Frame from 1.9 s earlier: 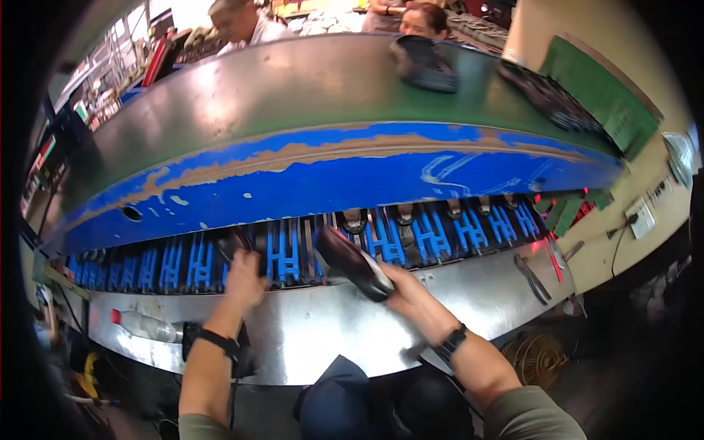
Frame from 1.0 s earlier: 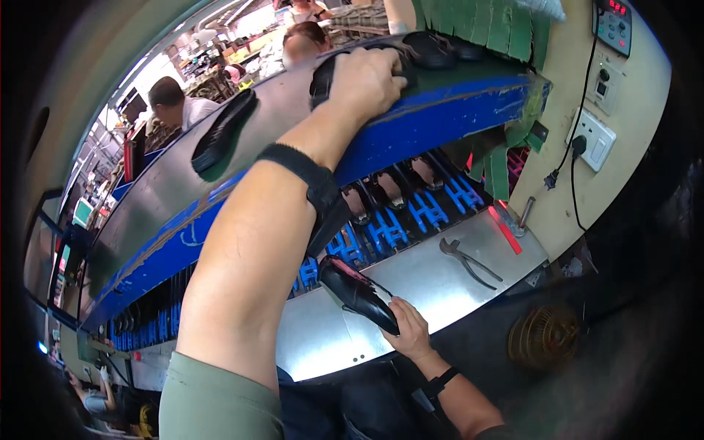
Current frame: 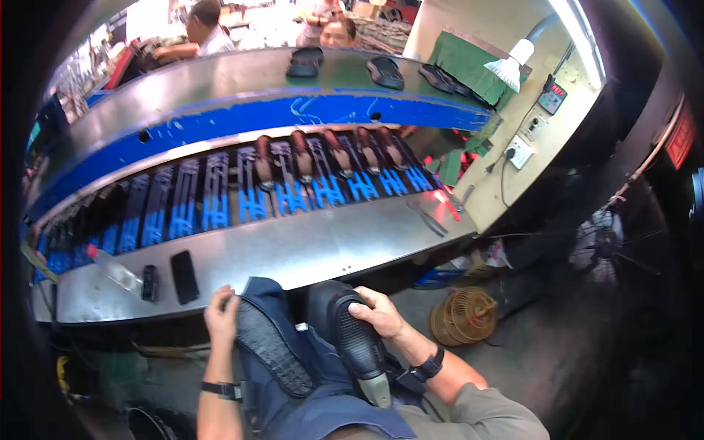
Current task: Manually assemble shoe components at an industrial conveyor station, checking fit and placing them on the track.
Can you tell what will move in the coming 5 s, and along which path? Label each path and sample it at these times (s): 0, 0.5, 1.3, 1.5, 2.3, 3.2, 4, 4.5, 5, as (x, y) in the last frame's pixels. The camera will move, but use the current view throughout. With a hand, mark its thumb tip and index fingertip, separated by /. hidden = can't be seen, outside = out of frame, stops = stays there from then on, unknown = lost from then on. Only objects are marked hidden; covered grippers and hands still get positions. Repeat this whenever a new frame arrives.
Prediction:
black shoe upper on green last: (359, 343) (378, 334) (334, 381) (337, 381) (344, 382) (365, 346) (330, 327) (289, 369) (299, 368)
black rubber sole: (272, 346) (255, 342) (299, 355) (304, 358) (317, 353) (332, 312) (287, 309) (285, 328) (292, 319)
left hand: (237, 298)/(233, 294) (199, 298)/(246, 291) (277, 362)/(311, 329) (284, 367)/(315, 329) (313, 367)/(315, 326) (330, 347)/(326, 294) (333, 352)/(267, 286) (263, 352)/(262, 303) (288, 331)/(251, 288)
right hand: (348, 308)/(341, 295) (394, 334)/(366, 342) (355, 367)/(325, 363) (358, 367)/(325, 362) (360, 367)/(324, 361) (378, 316)/(332, 332) (355, 308)/(312, 313) (289, 350)/(271, 295) (309, 333)/(281, 300)

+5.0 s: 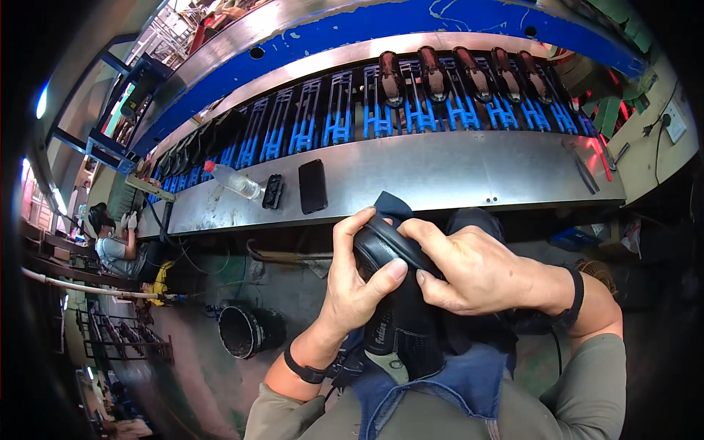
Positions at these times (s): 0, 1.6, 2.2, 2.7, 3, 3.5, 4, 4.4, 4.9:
black shoe upper on green last: (400, 313) (439, 275) (440, 238) (438, 214) (439, 222) (443, 262) (445, 265) (444, 241) (439, 258)
black rubber sole: (409, 255) (439, 265) (447, 270) (440, 221) (438, 213) (453, 335) (447, 236) (444, 207) (437, 210)
left hand: (402, 267)/(371, 210) (408, 202)/(428, 205) (441, 308)/(448, 295) (434, 230)/(429, 219) (435, 223)/(433, 210) (416, 293)/(416, 194) (451, 271)/(428, 206) (457, 232)/(437, 197) (451, 236)/(416, 208)
right hand: (426, 275)/(402, 229) (448, 191)/(433, 205) (468, 304)/(470, 285) (443, 230)/(449, 209) (445, 221)/(450, 202) (560, 249)/(483, 195) (451, 261)/(454, 205) (452, 218)/(448, 189) (450, 219)/(446, 199)

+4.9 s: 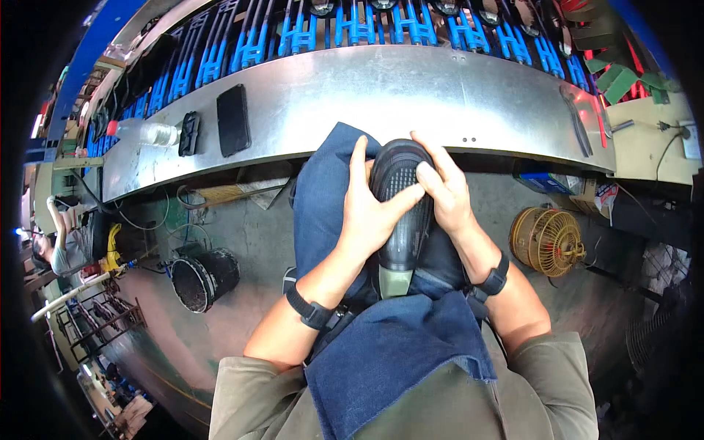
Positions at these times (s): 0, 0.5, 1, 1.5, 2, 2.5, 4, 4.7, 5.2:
black shoe upper on green last: (400, 218) (369, 218) (409, 95) (261, 41) hidden hidden hidden hidden hidden
black rubber sole: (400, 151) (394, 196) (433, 115) (269, 45) hidden hidden hidden hidden hidden
black shoe upper on green last: outside outside outside (333, 18) (448, 79) (553, 223) (403, 356) (422, 374) (427, 365)
black rubber sole: hidden hidden hidden hidden hidden (417, 250) (332, 327) (377, 379) (401, 402)
left hand: (419, 190)/(370, 144) (363, 185)/(348, 160) (400, 155)/(378, 100) (265, 44)/(241, 33) unknown
right hand: (419, 166)/(414, 136) (417, 243)/(415, 204) (488, 35)/(449, 49) (331, 9)/(334, 9) (460, 147)/(488, 112) (560, 125)/(581, 97) (445, 321)/(384, 295) (460, 346)/(399, 311) (456, 338)/(405, 304)

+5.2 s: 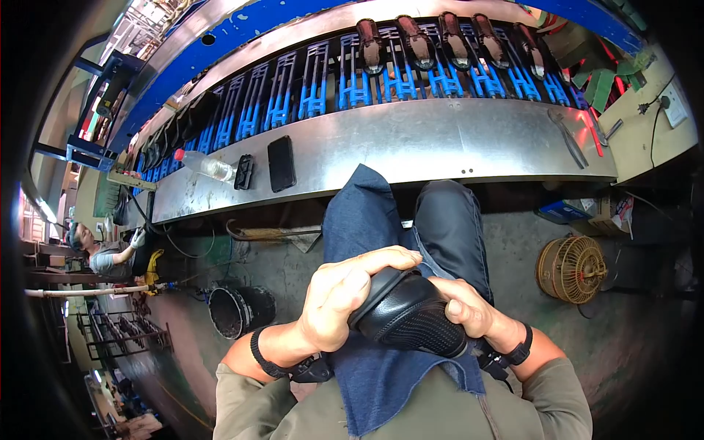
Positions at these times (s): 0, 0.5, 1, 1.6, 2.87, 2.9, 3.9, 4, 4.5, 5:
black shoe upper on green last: (418, 317) (421, 324) (436, 311) (477, 284) (347, 290) (349, 292) (385, 244) (386, 245) (401, 252) (402, 213)
black rubber sole: (380, 290) (388, 303) (403, 285) (443, 246) (364, 248) (365, 252) (409, 209) (412, 204) (403, 240) (404, 253)
left hand: (357, 286)/(405, 262) (369, 302)/(414, 269) (419, 317)/(400, 248) (448, 304)/(451, 209) (301, 260)/(355, 223) (304, 264)/(360, 224) (353, 184)/(383, 188) (350, 197)/(375, 198) (382, 170)/(394, 176) (392, 292)/(401, 281)
right hand: (447, 307)/(412, 294) (450, 308)/(415, 301) (463, 294)/(416, 291) (496, 251)/(442, 244) (384, 285)/(386, 232) (376, 266)/(379, 205) (412, 304)/(378, 305) (402, 304)/(374, 309) (404, 170)/(402, 185) (421, 291)/(421, 275)

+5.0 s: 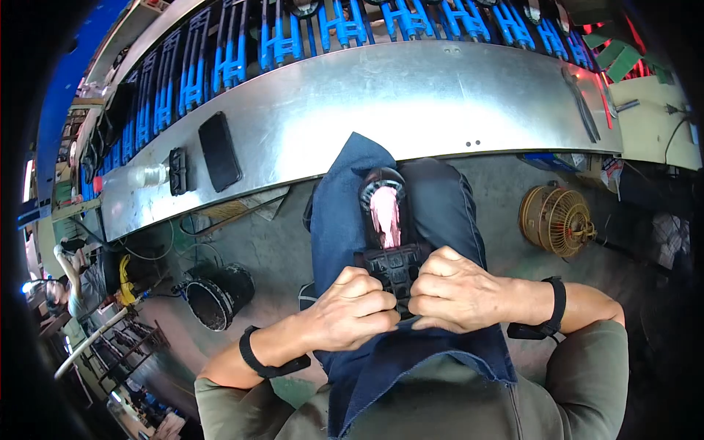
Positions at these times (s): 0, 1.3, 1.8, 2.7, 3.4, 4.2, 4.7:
black shoe upper on green last: (386, 220) outside (381, 292) (437, 165) (213, 58) hidden hidden
black rubber sole: (395, 277) outside (368, 243) (456, 189) (219, 61) hidden hidden
black shoe upper on green last: outside outside outside outside (310, 16) (484, 52) (494, 81)
left hand: (385, 325)/(396, 317) outside (390, 279)/(330, 218) (429, 201)/(392, 142) (243, 74)/(217, 49) unknown
right hand: (420, 325)/(421, 311) outside (386, 280)/(373, 211) (493, 86)/(457, 116) (345, 6)/(336, 9) (477, 112)/(502, 89) (480, 115)/(500, 89)

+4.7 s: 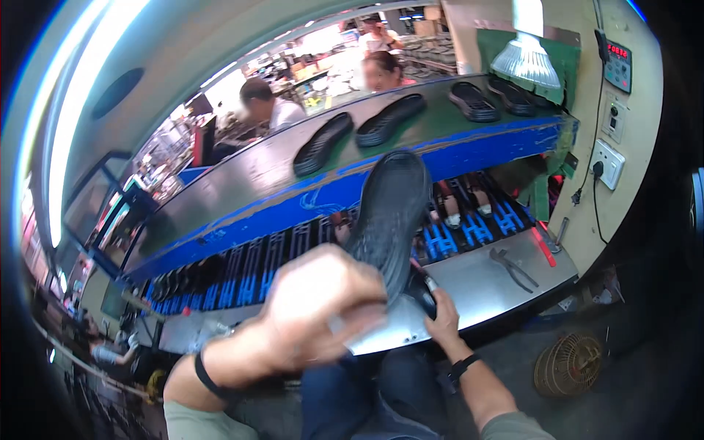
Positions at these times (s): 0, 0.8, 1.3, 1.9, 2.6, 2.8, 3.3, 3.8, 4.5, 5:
black shoe upper on green last: (421, 290) (350, 428) (357, 415) outside outside outside (340, 439) (363, 427) (282, 396) (284, 430)
black rubber sole: (387, 225) (330, 399) (297, 407) (296, 424) (304, 429) (304, 436) (331, 419) (362, 396) (306, 366) (316, 409)
left hand: (384, 313)/(383, 292) (296, 365)/(298, 361) (261, 367)/(296, 362) (270, 412)/(317, 403) (279, 425)/(328, 410) outside/(321, 416) outside/(311, 402) (362, 432)/(343, 384) (274, 380)/(289, 361) (289, 419)/(296, 370)
right hand: (430, 314)/(437, 292) (387, 400)/(378, 384) (405, 405)/(381, 408) outside/(341, 426) (361, 439)/(347, 424) outside/(349, 433) (376, 428)/(358, 421) (404, 396)/(372, 386) (314, 421)/(325, 385) (304, 420)/(295, 377)

